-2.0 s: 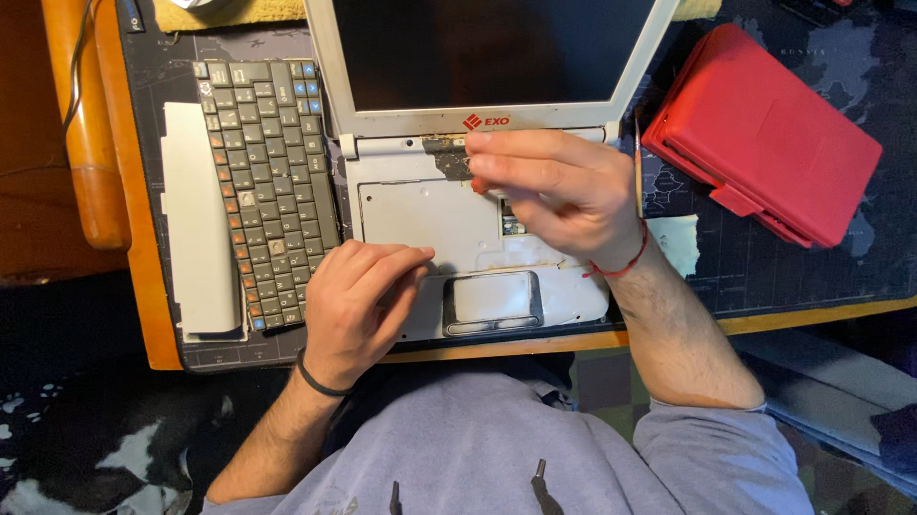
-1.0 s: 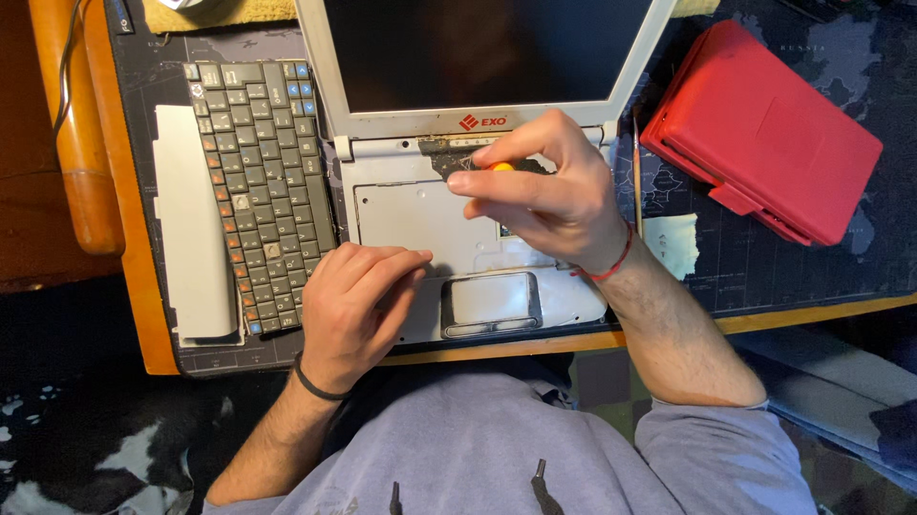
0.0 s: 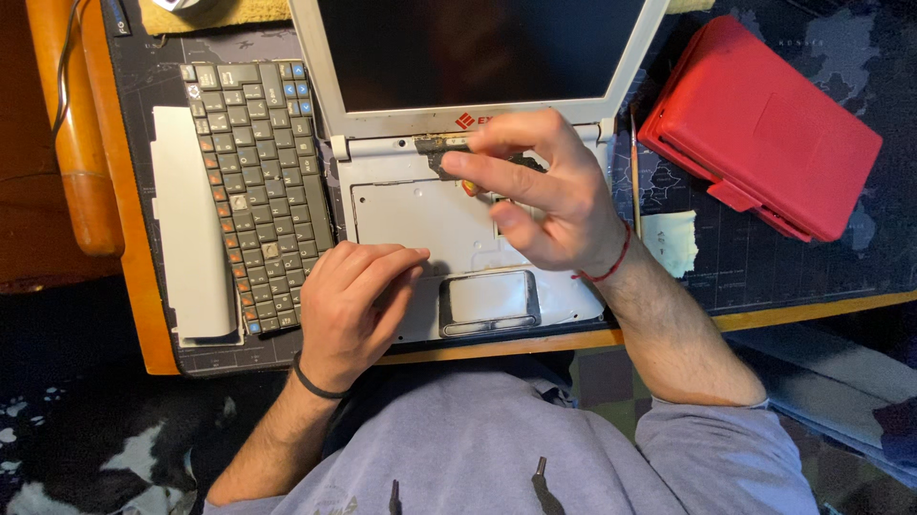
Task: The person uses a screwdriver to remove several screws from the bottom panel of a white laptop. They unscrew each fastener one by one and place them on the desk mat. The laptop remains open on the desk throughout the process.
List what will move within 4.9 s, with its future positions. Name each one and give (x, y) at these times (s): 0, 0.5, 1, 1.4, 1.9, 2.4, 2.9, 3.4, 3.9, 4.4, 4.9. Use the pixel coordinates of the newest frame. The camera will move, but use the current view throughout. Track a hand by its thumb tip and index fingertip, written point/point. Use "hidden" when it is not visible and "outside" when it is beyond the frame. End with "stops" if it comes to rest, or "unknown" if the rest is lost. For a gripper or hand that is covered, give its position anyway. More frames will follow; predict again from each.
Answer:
red and yellow screwdriver: (471, 186) (478, 183) (471, 190) (479, 174) (473, 191) (469, 194) (479, 192) (488, 190) (485, 191) (487, 177) (533, 179)
right hand: (502, 207)/(456, 159) (510, 167)/(465, 156) (463, 199)/(461, 168) (477, 188)/(462, 181) (476, 187)/(460, 171) (467, 199)/(454, 176) (478, 198)/(456, 187) (491, 198)/(494, 175) (469, 215)/(487, 179) (472, 204)/(502, 163) (502, 213)/(531, 150)

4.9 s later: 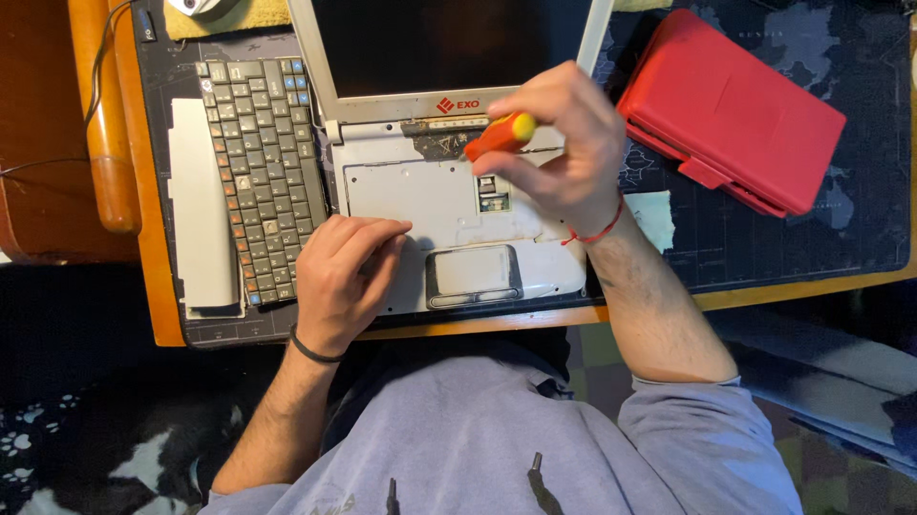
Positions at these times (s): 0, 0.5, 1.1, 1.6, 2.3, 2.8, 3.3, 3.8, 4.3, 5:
red and yellow screwdriver: (497, 139) (585, 159) (720, 226) (703, 224) (706, 222) (699, 166) (657, 100) (641, 124) (633, 142) (626, 165)
tiny metal screw: hidden hidden hidden hidden (648, 209) (612, 183) (561, 153) (545, 166) (541, 164) (540, 157)
left hand: (398, 237)/(404, 229) (394, 242)/(405, 239) (450, 280)/(458, 269) (424, 276)/(441, 264) (419, 289)/(426, 275) (498, 232)/(506, 220) (544, 184)/(552, 163) (538, 180)/(548, 171) (534, 165)/(539, 174) (536, 164)/(537, 161)
right hand: (471, 170)/(495, 112) (568, 197)/(603, 130) (726, 228)/(730, 207) (707, 224)/(702, 210) (710, 223)/(707, 209) (708, 169)/(690, 150) (669, 94)/(641, 81) (653, 120)/(633, 104) (636, 148)/(629, 122) (618, 189)/(623, 147)

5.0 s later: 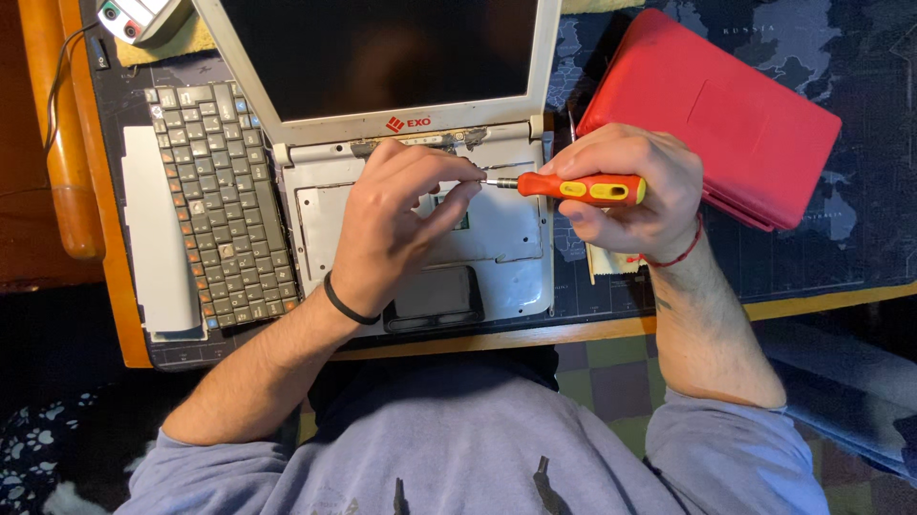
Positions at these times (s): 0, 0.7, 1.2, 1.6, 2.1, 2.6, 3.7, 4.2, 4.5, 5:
red and yellow screwdriver: (572, 187) (594, 164) (584, 158) (582, 160) (580, 164) (577, 186) (565, 192) (570, 188) (575, 158) (564, 133)
tiny metal screw: (481, 180) (504, 173) (487, 187) (487, 190) (484, 192) (484, 193) (477, 183) (477, 181) (486, 168) (521, 174)
left hand: (477, 187)/(478, 184) (471, 185)/(472, 163) (486, 212)/(497, 193) (483, 201)/(491, 183) (480, 198)/(482, 200) (475, 197)/(475, 199) (473, 188)/(471, 188) (478, 189)/(473, 182) (463, 180)/(457, 154) (362, 274)/(361, 257)
right hand: (563, 214)/(570, 168) (587, 176)/(590, 146) (586, 161)/(578, 139) (585, 162)/(577, 142) (581, 171)/(576, 145) (574, 196)/(578, 165) (536, 222)/(552, 174) (548, 221)/(560, 172) (559, 185)/(571, 126) (542, 162)/(562, 82)

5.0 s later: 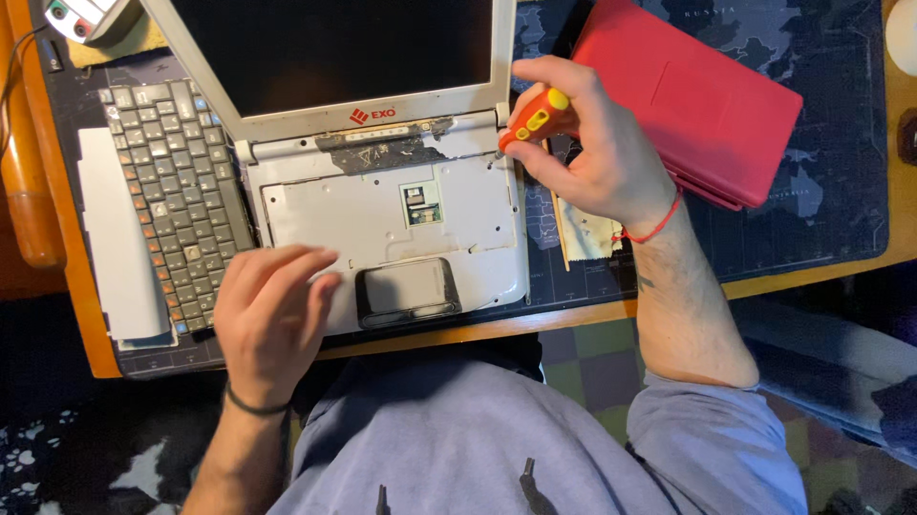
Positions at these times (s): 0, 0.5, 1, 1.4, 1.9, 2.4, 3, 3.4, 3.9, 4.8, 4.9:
red and yellow screwdriver: (530, 122) (527, 134) (519, 142) (506, 147) (502, 153) (501, 154) (505, 148) (514, 150) (500, 159) (503, 150) (503, 171)
left hand: (332, 272)/(331, 255) (327, 291)/(334, 275) (323, 290)/(334, 279) stops
right hand: (511, 152)/(525, 69) (512, 160)/(517, 80) (505, 166)/(508, 86) (521, 152)/(493, 110) (497, 171)/(502, 136) (498, 163)/(496, 138) (502, 155)/(494, 131) (497, 165)/(506, 124) (486, 181)/(484, 131) (506, 158)/(485, 139) (493, 176)/(483, 151)

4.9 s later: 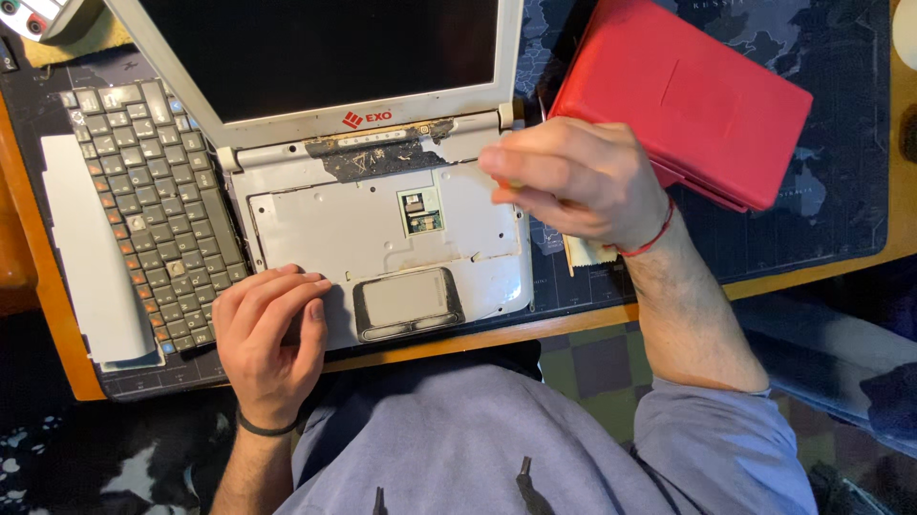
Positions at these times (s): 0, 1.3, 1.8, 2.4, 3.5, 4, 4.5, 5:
red and yellow screwdriver: (507, 180) (506, 154) (501, 163) (495, 165) (504, 159) (501, 162) (510, 170) (522, 145)
right hand: (495, 184)/(487, 161) (496, 169)/(496, 131) (502, 187)/(489, 136) (502, 165)/(488, 141) (526, 149)/(505, 151) (495, 179)/(499, 156) (507, 198)/(496, 151) (524, 160)/(525, 116)

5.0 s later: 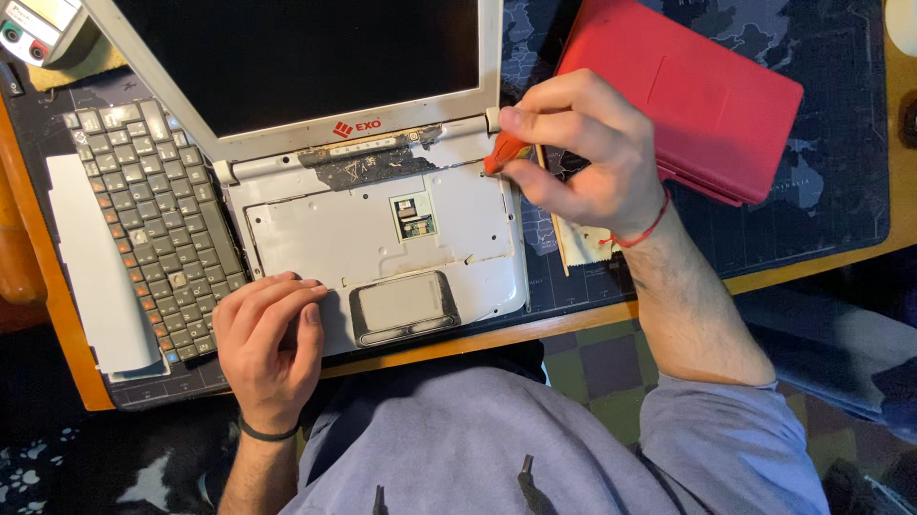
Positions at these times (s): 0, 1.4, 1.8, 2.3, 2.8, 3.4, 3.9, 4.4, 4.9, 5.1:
red and yellow screwdriver: (504, 149) (499, 152) (490, 153) (485, 158) (496, 159) (503, 156) (522, 130) (529, 124) (656, 200) (658, 217)
right hand: (507, 163)/(507, 120) (488, 178)/(504, 133) (492, 160)/(487, 132) (488, 168)/(487, 141) (488, 182)/(500, 149) (486, 188)/(516, 137) (506, 164)/(539, 71) (519, 154)/(542, 79) (650, 217)/(666, 175) (657, 224)/(674, 196)

